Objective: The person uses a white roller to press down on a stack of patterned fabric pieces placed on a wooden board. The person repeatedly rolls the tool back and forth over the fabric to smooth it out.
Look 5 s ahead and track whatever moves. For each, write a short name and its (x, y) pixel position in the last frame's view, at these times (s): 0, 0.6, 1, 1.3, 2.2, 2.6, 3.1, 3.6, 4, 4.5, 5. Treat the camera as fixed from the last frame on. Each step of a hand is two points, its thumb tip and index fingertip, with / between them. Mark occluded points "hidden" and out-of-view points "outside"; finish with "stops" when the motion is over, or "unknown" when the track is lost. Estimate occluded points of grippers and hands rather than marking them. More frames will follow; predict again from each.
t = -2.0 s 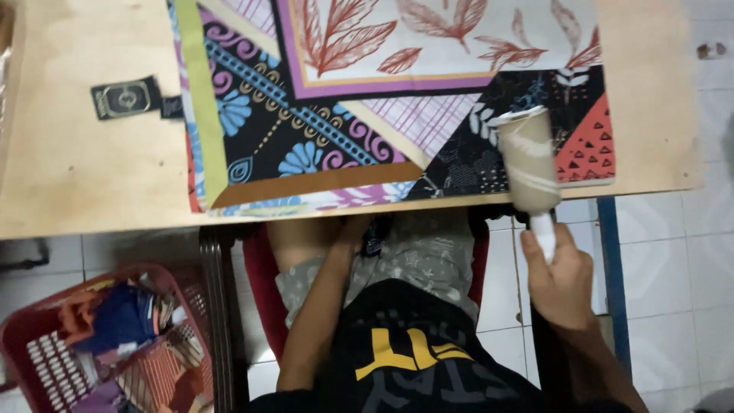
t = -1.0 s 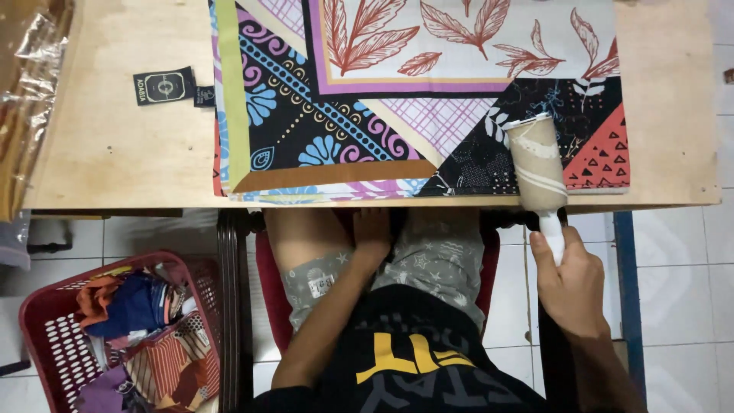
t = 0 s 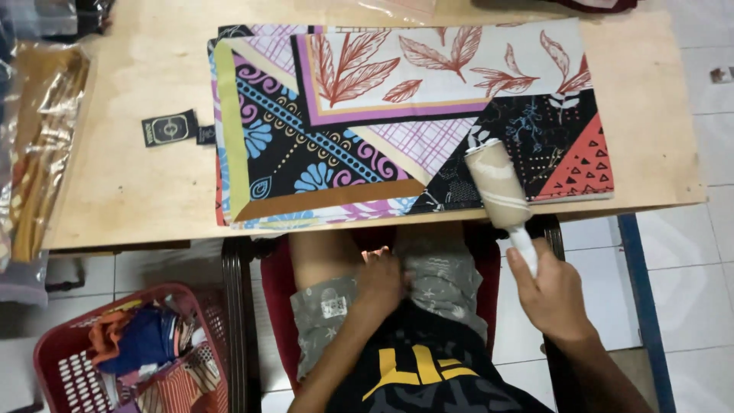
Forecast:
lint roller with white handle: (502, 200) (641, 185) (628, 176) (583, 171) (648, 91) (602, 63) (608, 54) (564, 27) (556, 18) (539, 15) (474, 6)
left hand: (408, 275)/(392, 261) (355, 157)/(308, 109) (353, 160)/(306, 112) (339, 117)/(286, 99) (336, 55)/(310, 20) (333, 60)/(307, 27) (331, 56)/(309, 22) (333, 54)/(310, 21) (335, 49)/(312, 18) stops
right hand: (513, 254)/(522, 258) (629, 240)/(643, 257) (620, 229)/(634, 252) (585, 229)/(595, 253) (647, 135)/(657, 164) (601, 109)/(621, 108) (611, 101)/(621, 102) (597, 51)/(596, 22) (597, 38)/(594, 19) (587, 34)/(586, 9) (504, 20)/outside

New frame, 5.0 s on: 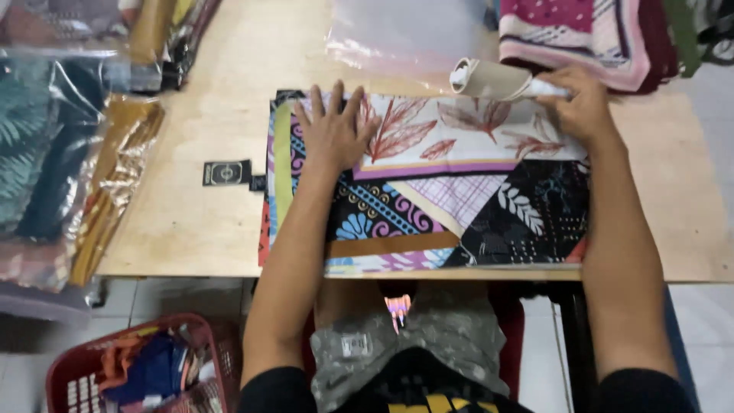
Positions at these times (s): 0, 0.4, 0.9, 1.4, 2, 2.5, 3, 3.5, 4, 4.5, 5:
lint roller with white handle: (505, 83) (476, 86) (450, 105) (460, 68) (376, 114) (325, 107) (255, 103) (272, 124) (267, 152) (242, 179) (256, 235)
left hand: (380, 114)/(360, 83) (380, 113)/(356, 82) (380, 114)/(354, 81) (469, 166)/(454, 110) (353, 136)/(341, 124) (294, 138)/(290, 120) (259, 134)/(238, 138) (272, 165)/(261, 165) (272, 188)/(259, 200) (253, 217)/(239, 232) (266, 276)/(248, 292)
right hand: (532, 96)/(538, 76) (523, 95)/(518, 76) (496, 106)/(489, 86) (465, 115)/(466, 118) (476, 92)/(478, 73) (469, 94)/(473, 74) stops

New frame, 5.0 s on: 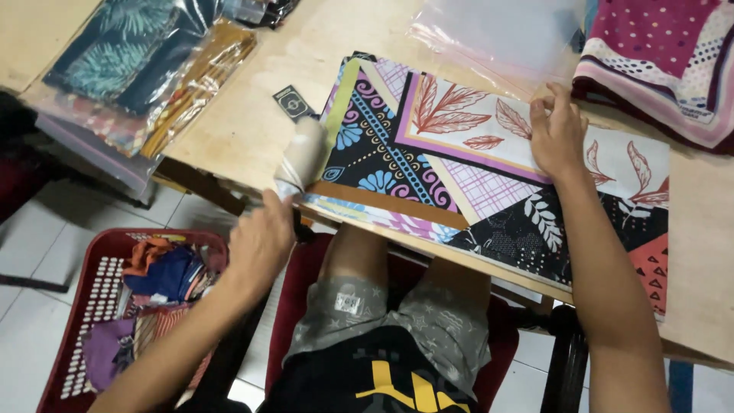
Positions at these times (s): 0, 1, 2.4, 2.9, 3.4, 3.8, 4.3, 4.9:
lint roller with white handle: (297, 164) (263, 153) (351, 221) (387, 247) (442, 245) (480, 258) (527, 272) (586, 273)
left hand: (293, 202)/(273, 212) (285, 204)/(324, 199) (333, 94)/(342, 70) (333, 92)/(341, 69) stops
right hand: (534, 101)/(545, 84) (499, 127)/(484, 125) (427, 234)/(394, 211) (463, 258)/(428, 233) (513, 266)/(484, 239) (546, 280)/(523, 252) (600, 314)/(575, 274) (641, 308)/(640, 287)

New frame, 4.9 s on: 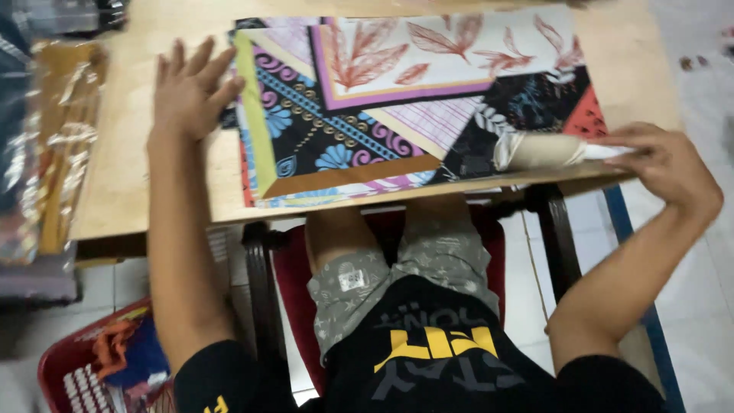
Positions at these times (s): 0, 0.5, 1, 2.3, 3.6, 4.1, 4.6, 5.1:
lint roller with white handle: (553, 151) (601, 146) (626, 132) (597, 98) (516, 40) (432, 33) (401, 33) (330, 35)
right hand: (607, 160)/(600, 142) (651, 166)/(640, 143) (633, 190)/(648, 171) (598, 151)/(607, 146) (520, 100)/(528, 71) (412, 107)/(413, 89) (383, 84)/(414, 67) (330, 97)/(328, 68)

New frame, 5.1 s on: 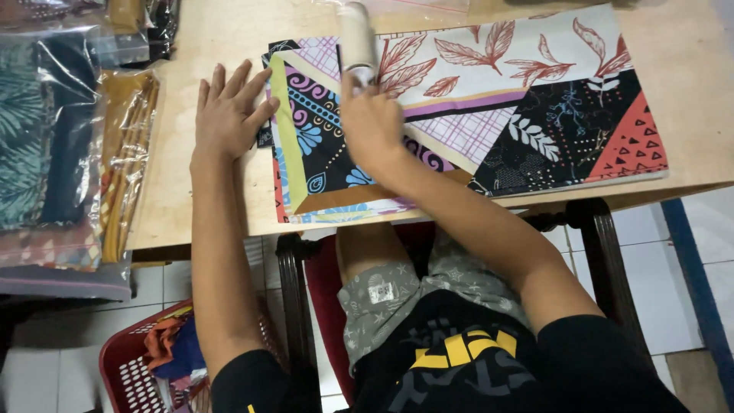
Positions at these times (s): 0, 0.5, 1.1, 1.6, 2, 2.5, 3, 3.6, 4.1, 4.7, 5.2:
lint roller with white handle: (358, 48) (306, 55) (392, 37) (559, 26) (695, 31) (377, 88) (670, 48) (427, 115) (694, 82) (517, 124) (578, 121)
left hand: (275, 98)/(269, 69) (276, 99)/(270, 70) (274, 95)/(268, 68) (275, 97)/(268, 67) (275, 96)/(268, 68) (277, 98)/(270, 68) (275, 98)/(268, 70) (298, 127)/(270, 71) stops
right hand: (358, 108)/(356, 80) (335, 133)/(313, 99) (413, 94)/(436, 94) (560, 81)/(579, 88) (678, 79)/(709, 90) (407, 150)/(430, 140) (657, 98)/(685, 107) (453, 181)/(474, 173) (677, 139)/(697, 159) (532, 189)/(566, 178) (582, 195)/(609, 193)

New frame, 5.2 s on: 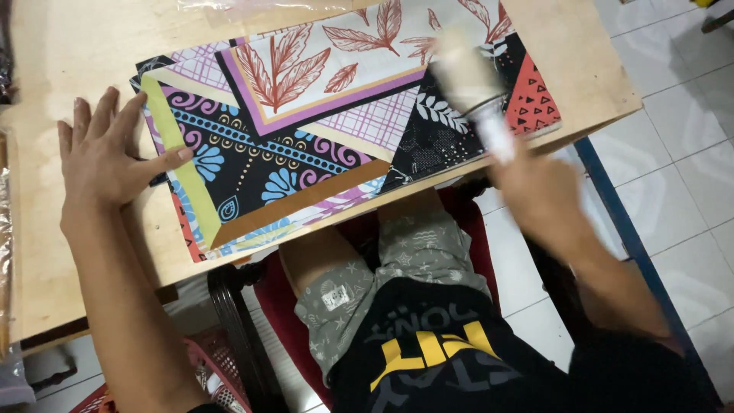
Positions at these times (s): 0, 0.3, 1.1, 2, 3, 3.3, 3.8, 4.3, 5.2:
lint roller with white handle: (474, 88) (429, 133) (427, 169) (532, 122) (443, 138) (374, 162) (228, 233) (346, 143) (404, 75)
left hand: (189, 153)/(141, 96) (188, 153)/(142, 94) (189, 154)/(145, 96) (380, 196)/(357, 189) (466, 184)/(458, 216) (402, 209)/(404, 240) (271, 264)/(286, 306) (367, 191)/(344, 220) (387, 130)/(387, 145)
right hand: (493, 160)/(516, 152) (463, 199)/(491, 191) (475, 228)/(486, 214) (545, 192)/(535, 206) (486, 101)/(482, 62) (487, 96)/(482, 58) (486, 96)/(482, 60) (484, 94)/(480, 57) (483, 90)/(485, 52)

